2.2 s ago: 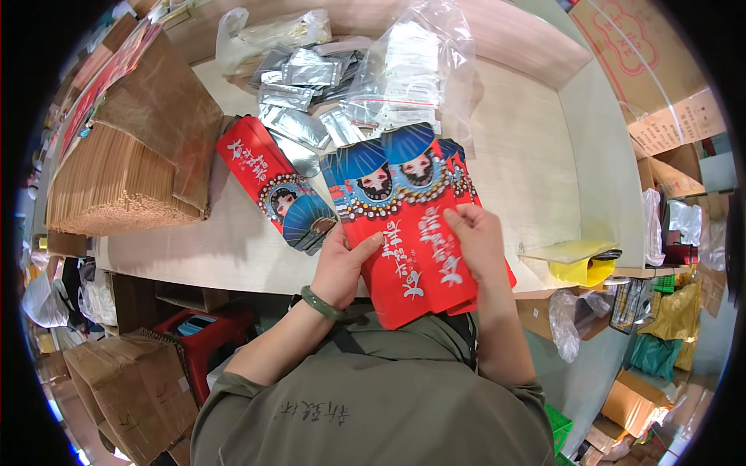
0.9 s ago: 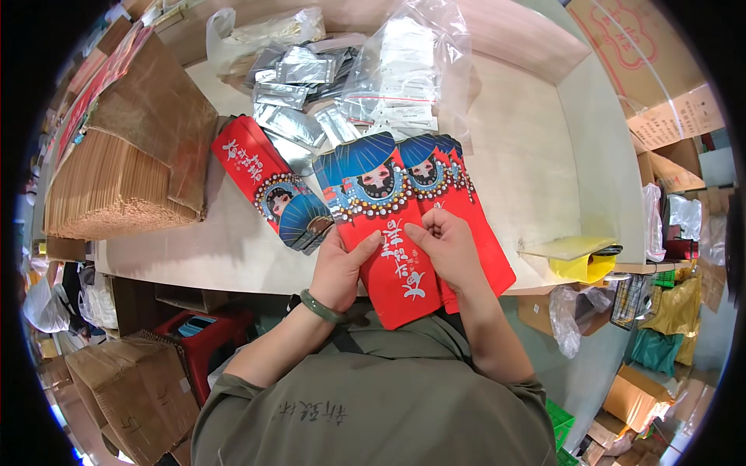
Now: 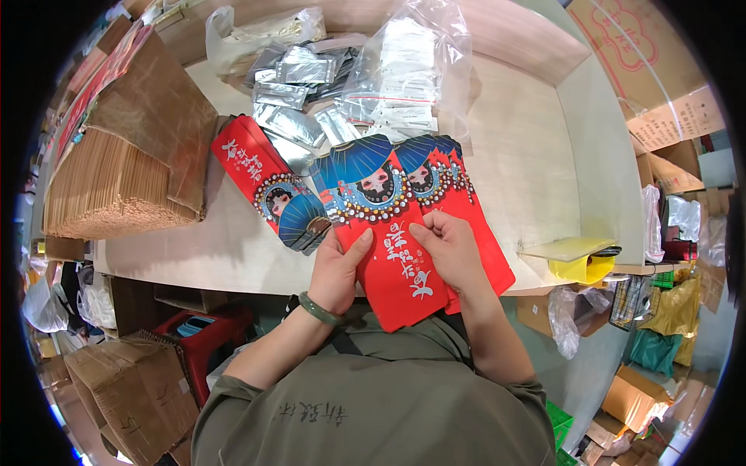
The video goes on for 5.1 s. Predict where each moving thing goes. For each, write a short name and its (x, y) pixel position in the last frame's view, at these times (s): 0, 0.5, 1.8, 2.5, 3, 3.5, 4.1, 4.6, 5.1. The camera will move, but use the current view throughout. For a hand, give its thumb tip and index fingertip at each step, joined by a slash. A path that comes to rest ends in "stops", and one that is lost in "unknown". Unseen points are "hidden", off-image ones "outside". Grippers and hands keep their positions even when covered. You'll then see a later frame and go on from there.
left hand: (368, 232)/(365, 220) (368, 231)/(366, 217) (362, 229)/(363, 218) (362, 229)/(363, 220) (369, 232)/(372, 221) (363, 231)/(364, 222) (364, 231)/(365, 221) (380, 239)/(368, 207) (379, 238)/(362, 203)
right hand: (414, 227)/(417, 234) (409, 230)/(419, 232) (455, 202)/(462, 201) (450, 206)/(453, 206) (411, 229)/(415, 231) (450, 204)/(461, 195) (438, 209)/(450, 205) (412, 227)/(417, 231) (422, 222)/(420, 227)

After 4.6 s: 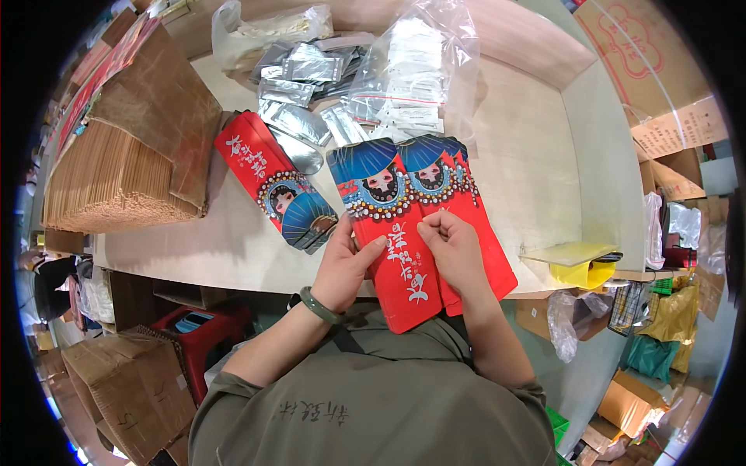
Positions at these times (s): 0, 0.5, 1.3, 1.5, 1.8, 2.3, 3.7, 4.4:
stack of red printed pouches: (387, 233) (392, 235) (386, 233) (383, 233) (394, 233) (395, 234) (380, 238) (366, 236)
left hand: (385, 240)/(372, 207) (383, 238)/(367, 203) (375, 239)/(364, 209) (370, 236)/(350, 198) (381, 242)/(347, 191) (381, 242)/(365, 205) (378, 238)/(340, 189) (363, 231)/(320, 191)
right hand: (417, 228)/(421, 232) (426, 223)/(425, 228) (438, 218)/(435, 223) (467, 199)/(475, 197) (414, 226)/(421, 227) (422, 224)/(427, 222) (428, 215)/(430, 219) (450, 207)/(452, 208)

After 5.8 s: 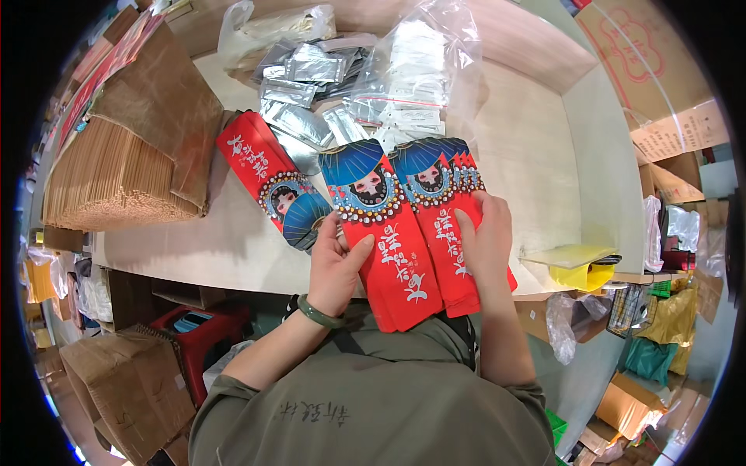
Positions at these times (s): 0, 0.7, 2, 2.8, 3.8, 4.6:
left hand: (370, 237)/(355, 209) (369, 237)/(355, 209) (371, 239)/(361, 213) (371, 237)/(361, 213) (373, 234)/(367, 212) (374, 240)/(370, 216)
right hand: (455, 211)/(462, 212) (463, 206)/(469, 202) (434, 220)/(436, 226) (447, 214)/(448, 211) (408, 235)/(416, 239) (442, 223)/(446, 226)

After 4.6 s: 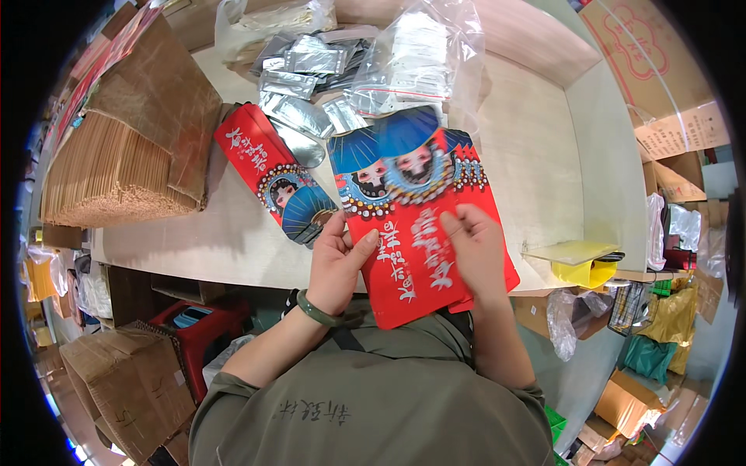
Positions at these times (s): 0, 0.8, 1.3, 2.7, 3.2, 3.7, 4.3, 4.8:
right hand: (443, 217)/(447, 220) (432, 222)/(433, 226) (469, 206)/(465, 210) (423, 225)/(427, 228) (422, 229)/(426, 236) (439, 218)/(438, 226) (421, 224)/(426, 228) (456, 207)/(453, 210)

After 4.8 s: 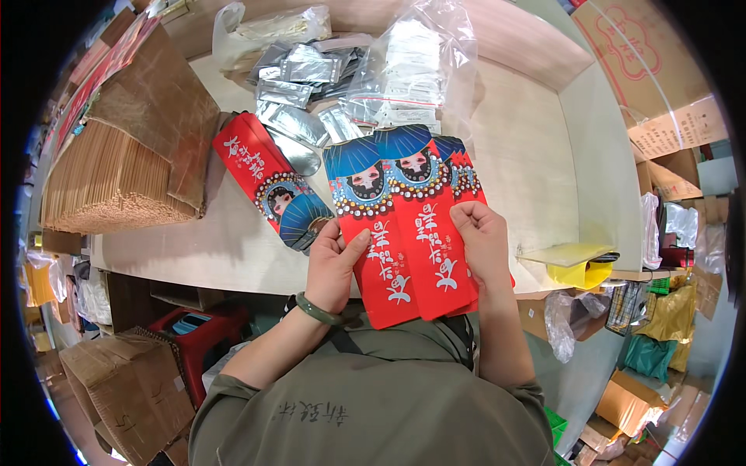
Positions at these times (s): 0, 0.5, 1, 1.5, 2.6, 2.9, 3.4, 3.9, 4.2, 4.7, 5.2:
stack of red printed pouches: (373, 231) (379, 229) (373, 231) (389, 235) (388, 232) (376, 233) (388, 231) (379, 233) (389, 230) (379, 234) (390, 234)
left hand: (365, 233)/(363, 220) (366, 234)/(361, 219) (366, 234)/(361, 221) (373, 239)/(367, 216) (370, 237)/(356, 209) (364, 235)/(349, 209) (367, 235)/(355, 212) (364, 234)/(354, 215) (368, 235)/(356, 216) (364, 235)/(352, 215) (374, 236)/(362, 215)
right hand: (450, 212)/(446, 216) (471, 200)/(476, 204) (461, 210)/(466, 214) (415, 237)/(422, 247) (414, 230)/(423, 235) (445, 215)/(446, 218) (409, 233)/(420, 240) (431, 218)/(441, 216) (417, 228)/(418, 233) (460, 207)/(463, 214) (416, 226)/(421, 235)

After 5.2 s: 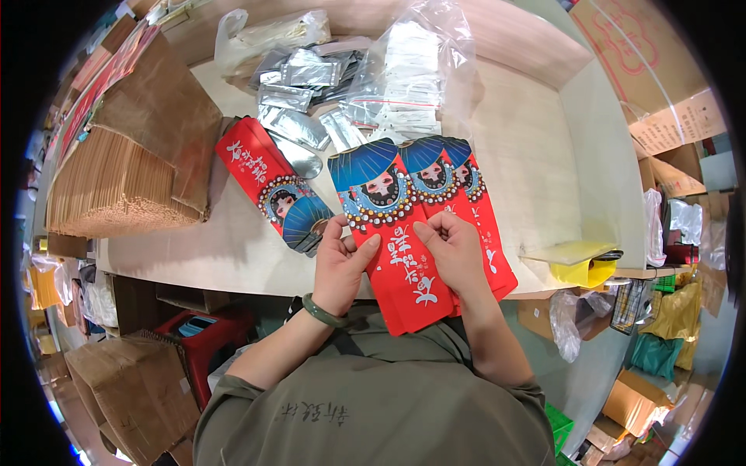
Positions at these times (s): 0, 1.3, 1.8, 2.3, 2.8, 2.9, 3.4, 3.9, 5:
red printed pouch: hidden (407, 230) (441, 208) (449, 212) hidden hidden hidden hidden hidden
right hand: (416, 226)/(422, 236) (433, 218)/(435, 233) (464, 200)/(463, 213) (426, 225)/(433, 230) (412, 234)/(422, 236) (411, 232)/(424, 237) (419, 230)/(422, 237) (428, 225)/(427, 231) (430, 219)/(436, 224)

